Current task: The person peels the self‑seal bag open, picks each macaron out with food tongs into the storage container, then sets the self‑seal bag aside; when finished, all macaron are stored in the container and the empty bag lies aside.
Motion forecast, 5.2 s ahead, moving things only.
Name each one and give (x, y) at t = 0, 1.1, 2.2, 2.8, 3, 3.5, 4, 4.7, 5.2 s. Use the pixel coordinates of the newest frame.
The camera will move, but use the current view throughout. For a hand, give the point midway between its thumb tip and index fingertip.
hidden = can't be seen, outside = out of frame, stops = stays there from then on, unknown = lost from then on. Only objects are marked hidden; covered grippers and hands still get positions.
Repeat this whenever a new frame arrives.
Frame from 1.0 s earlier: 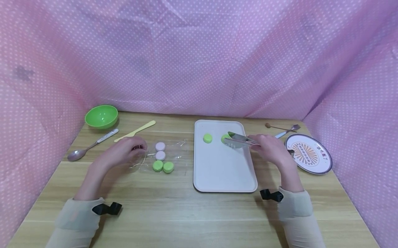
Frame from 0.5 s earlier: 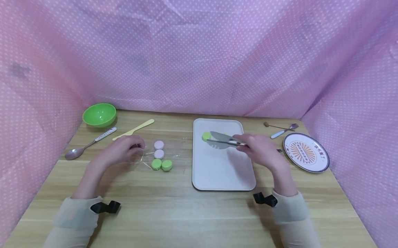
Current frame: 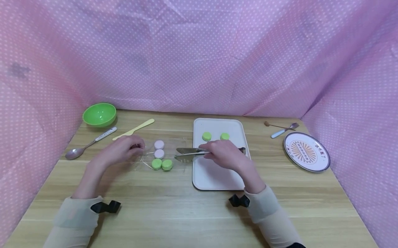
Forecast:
metal food tongs: (205, 152) (195, 161) (196, 158) (200, 156) (202, 154) (201, 154) (212, 149) (237, 149) (236, 149)
green macaron: (167, 165) (164, 169) (165, 165) (170, 161) (172, 158) (172, 158) (183, 150) (207, 148) (207, 149)
right hand: (201, 154) (191, 166) (194, 164) (194, 159) (196, 158) (195, 157) (208, 152) (232, 151) (232, 151)

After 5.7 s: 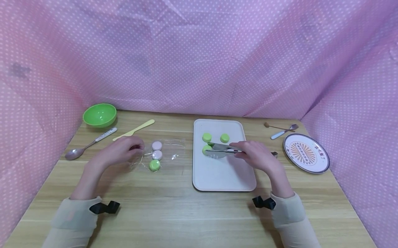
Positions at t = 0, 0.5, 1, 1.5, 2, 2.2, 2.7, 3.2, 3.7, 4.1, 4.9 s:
metal food tongs: (236, 149) (237, 149) (236, 149) (236, 149) (236, 149) (236, 150) (237, 149) (226, 148) (203, 151) (195, 152) (188, 152)
right hand: (232, 152) (232, 152) (232, 152) (232, 153) (232, 152) (232, 152) (233, 152) (221, 150) (199, 154) (190, 155) (185, 156)

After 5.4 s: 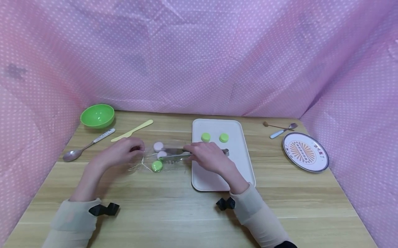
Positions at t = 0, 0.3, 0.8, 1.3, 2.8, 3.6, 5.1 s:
metal food tongs: (190, 152) (192, 153) (192, 153) (192, 153) (194, 153) (241, 144) (255, 153)
pink macaron: (162, 156) (165, 155) (165, 155) (165, 155) (166, 156) (211, 139) (224, 150)
right hand: (186, 157) (189, 157) (189, 157) (189, 157) (190, 158) (235, 147) (250, 155)

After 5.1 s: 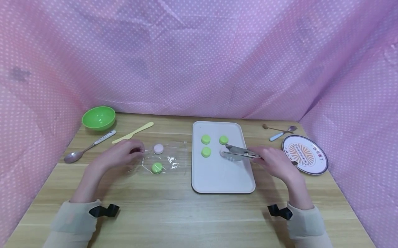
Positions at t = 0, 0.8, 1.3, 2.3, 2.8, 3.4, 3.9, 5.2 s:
metal food tongs: (255, 155) (255, 155) (255, 155) (256, 155) (225, 153) (199, 155) (188, 160) (194, 157)
green macaron: (157, 167) (157, 167) (157, 167) (157, 167) (157, 167) (157, 167) (156, 169) (165, 163)
right hand: (249, 157) (249, 157) (249, 157) (249, 156) (220, 155) (195, 158) (183, 165) (189, 161)

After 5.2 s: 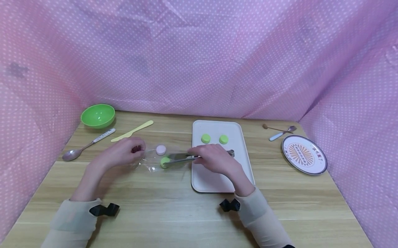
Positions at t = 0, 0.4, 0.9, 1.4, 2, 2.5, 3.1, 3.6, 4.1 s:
metal food tongs: (195, 156) (196, 157) (194, 157) (194, 157) (196, 157) (202, 154) (240, 156) (238, 162) (238, 163)
green macaron: (165, 162) (166, 162) (166, 162) (166, 162) (169, 161) (174, 157) (207, 153) (207, 164) (207, 165)
right hand: (189, 160) (190, 160) (190, 161) (190, 162) (191, 161) (198, 159) (234, 160) (233, 166) (233, 167)

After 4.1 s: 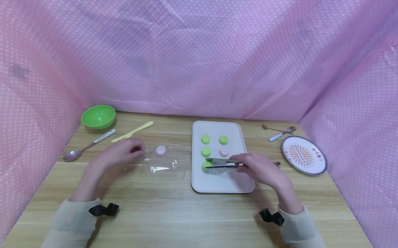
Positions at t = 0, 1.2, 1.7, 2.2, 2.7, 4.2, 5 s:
metal food tongs: (238, 163) (239, 163) (230, 156) (207, 153) (211, 153) (187, 149) (188, 149)
right hand: (232, 167) (234, 167) (225, 159) (202, 156) (206, 156) (182, 154) (183, 153)

